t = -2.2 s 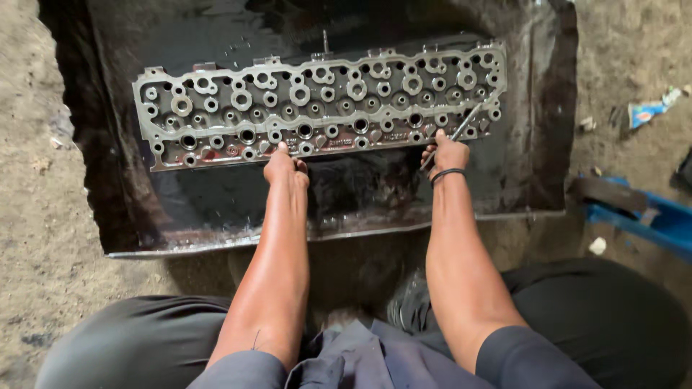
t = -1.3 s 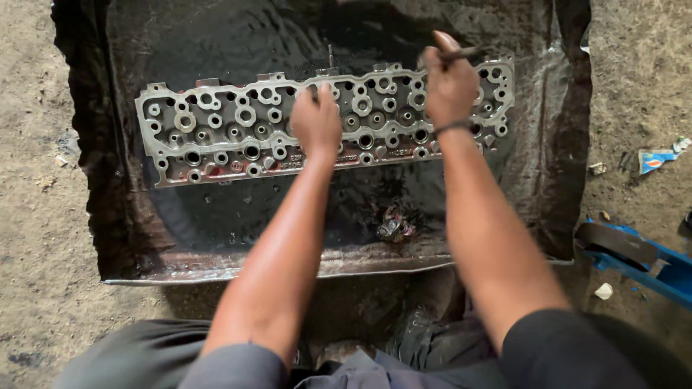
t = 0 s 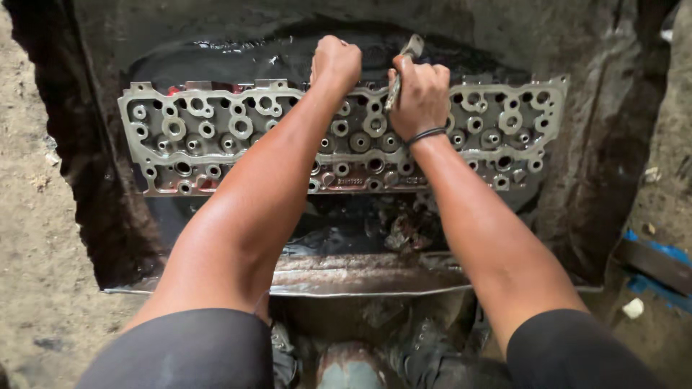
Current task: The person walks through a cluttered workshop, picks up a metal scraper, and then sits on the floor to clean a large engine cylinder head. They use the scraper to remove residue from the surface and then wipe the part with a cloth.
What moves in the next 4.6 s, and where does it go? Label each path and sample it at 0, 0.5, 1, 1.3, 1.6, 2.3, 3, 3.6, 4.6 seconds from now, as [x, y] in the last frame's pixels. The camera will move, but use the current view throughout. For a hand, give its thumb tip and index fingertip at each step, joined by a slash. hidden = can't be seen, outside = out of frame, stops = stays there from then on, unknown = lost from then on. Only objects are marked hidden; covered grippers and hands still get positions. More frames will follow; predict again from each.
engine cylinder head: [342, 137] [342, 137] [342, 137] [342, 137] [333, 123] [339, 154] [330, 192] [327, 220] [330, 213]
metal rod with forked end: [401, 71] [406, 142] [396, 118] [377, 113] [375, 118] [388, 169] [400, 212] [483, 145] [375, 56]
left hand: [345, 51]/[344, 53] [347, 46]/[345, 47] [332, 20]/[328, 33] [360, 16]/[333, 23] [357, 17]/[338, 31] [353, 94]/[345, 79] [352, 141]/[350, 130] [353, 158]/[352, 151] [359, 182]/[357, 171]
right hand: [390, 71]/[393, 64] [384, 149]/[409, 124] [370, 125]/[397, 97] [348, 122]/[379, 94] [349, 124]/[378, 97] [351, 170]/[382, 152] [376, 213]/[391, 193] [490, 114]/[479, 95] [372, 61]/[371, 54]

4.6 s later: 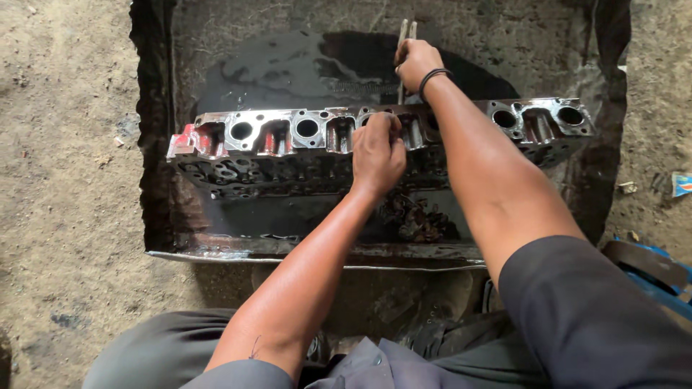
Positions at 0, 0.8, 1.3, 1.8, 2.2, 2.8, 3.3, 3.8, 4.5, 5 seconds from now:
engine cylinder head: [376, 147] [378, 151] [382, 151] [378, 146] [381, 148] [377, 144] [373, 135] stops
metal rod with forked end: [403, 63] [400, 77] [395, 75] [398, 75] [392, 85] [392, 89] [392, 79] stops
long-handled metal scraper brush: hidden [369, 88] [369, 88] [369, 88] [369, 88] [369, 88] [379, 88] [435, 62] [430, 76] [467, 24]
right hand: [399, 69]/[399, 63] [399, 80]/[395, 76] [396, 86]/[389, 83] [393, 89]/[391, 88] [395, 104]/[389, 103] [397, 101]/[387, 103] [414, 100]/[416, 86] [479, 52]/[479, 48] [434, 84]/[432, 77] [461, 24]/[471, 18]

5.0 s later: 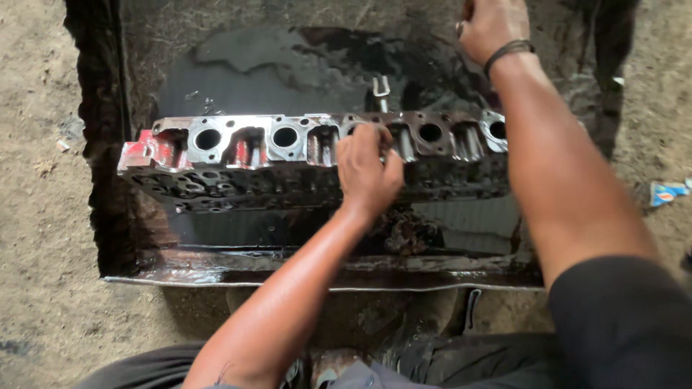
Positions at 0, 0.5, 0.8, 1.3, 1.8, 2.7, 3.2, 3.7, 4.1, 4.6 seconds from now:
engine cylinder head: [357, 155] [348, 152] [341, 145] [349, 153] stops
long-handled metal scraper brush: [463, 26] [429, 174] [394, 189] [409, 189] [344, 210] [350, 182] [384, 116] [353, 142] [353, 138] [360, 164]
dirty dark and red cloth: [407, 231] [407, 231] [407, 231] [407, 231] [407, 231] [374, 220] [409, 143] [418, 147] [468, 177] [395, 214]
left hand: [389, 150]/[385, 140] [381, 109]/[376, 100] [378, 92]/[374, 84] [373, 113]/[364, 105] [320, 191]/[319, 192] [368, 192]/[358, 189] [391, 131]/[399, 128] [359, 138]/[353, 139] [360, 143]/[351, 148] [370, 187]/[359, 185]
right hand: [456, 26]/[468, 20] [431, 169]/[443, 168] [396, 184]/[416, 176] [407, 207]/[408, 200] [376, 227]/[378, 211] [380, 210]/[379, 201] [416, 129]/[426, 121] [403, 158]/[410, 141] [471, 180]/[480, 172] [398, 224]/[403, 211]

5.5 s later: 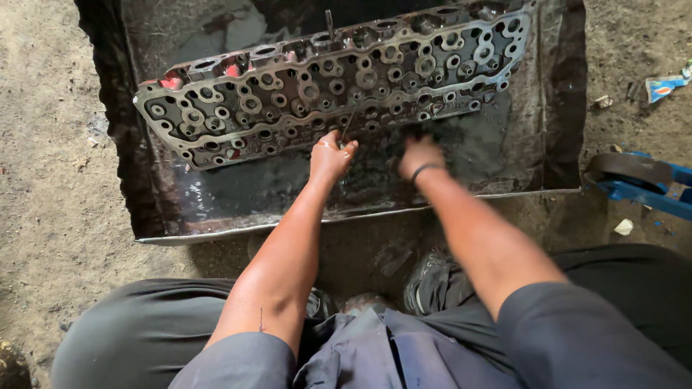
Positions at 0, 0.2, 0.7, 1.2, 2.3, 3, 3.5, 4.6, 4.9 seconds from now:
long-handled metal scraper brush: [346, 132] [348, 134] [368, 27] [431, 37] [454, 89] [420, 120] [416, 107] [418, 101] [408, 101]
dirty dark and red cloth: [409, 144] [370, 163] [375, 42] [405, 47] [366, 41] [412, 36] [412, 25] [390, 29] [404, 29]
left hand: [356, 144]/[346, 142] [359, 146]/[355, 137] [378, 55]/[367, 23] [415, 71]/[390, 22] [359, 47]/[355, 45] [413, 42]/[400, 25] [409, 28]/outside [393, 25]/[378, 3] [419, 43]/[399, 16]
right hand: [400, 163]/[408, 150] [371, 165]/[368, 156] [374, 44]/[383, 21] [421, 27]/[428, 29] [464, 72]/[465, 74] [419, 128]/[426, 117] [422, 114]/[423, 102] [423, 109]/[426, 95] [407, 106]/[409, 102]

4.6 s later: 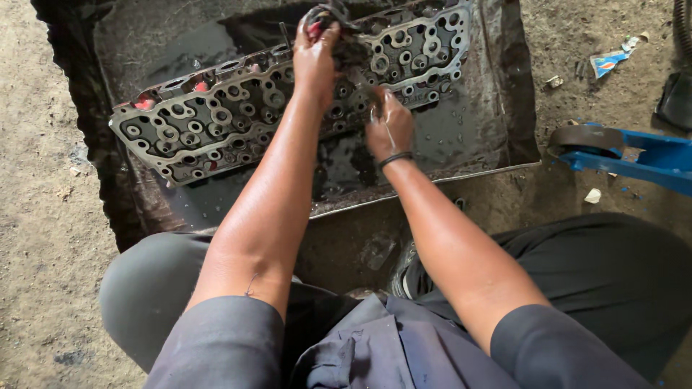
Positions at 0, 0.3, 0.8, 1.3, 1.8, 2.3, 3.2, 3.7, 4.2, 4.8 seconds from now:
long-handled metal scraper brush: [370, 93] [362, 95] [367, 82] [361, 95] [365, 98] [369, 81] [365, 73] [361, 92] [365, 83] [371, 74]
dirty dark and red cloth: [333, 30] [344, 28] [355, 49] [373, 41] [369, 49] [322, 74] stops
left hand: [337, 27]/[322, 10] [362, 40]/[341, 19] [352, 55]/[341, 29] [361, 44]/[366, 14] [364, 53]/[357, 31] [324, 83]/[317, 51] stops
right hand: [375, 99]/[376, 87] [361, 98]/[363, 96] [360, 81]/[359, 81] [358, 95]/[358, 94] [361, 98]/[359, 93] [363, 80]/[361, 75] [362, 75]/[360, 77] [358, 79]/[354, 82] [363, 71]/[356, 81] [366, 66]/[358, 83]

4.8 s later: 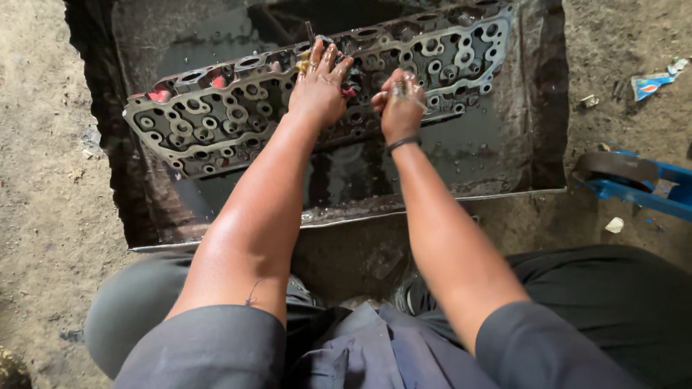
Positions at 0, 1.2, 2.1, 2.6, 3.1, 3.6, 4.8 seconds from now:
long-handled metal scraper brush: [398, 86] [434, 87] [408, 71] [404, 69] [400, 60] [402, 56] [405, 86]
right hand: [393, 78]/[383, 94] [440, 66]/[421, 97] [419, 60]/[409, 74] [406, 51]/[397, 73] [393, 58]/[393, 64] [401, 43]/[397, 64] [407, 65]/[402, 87]

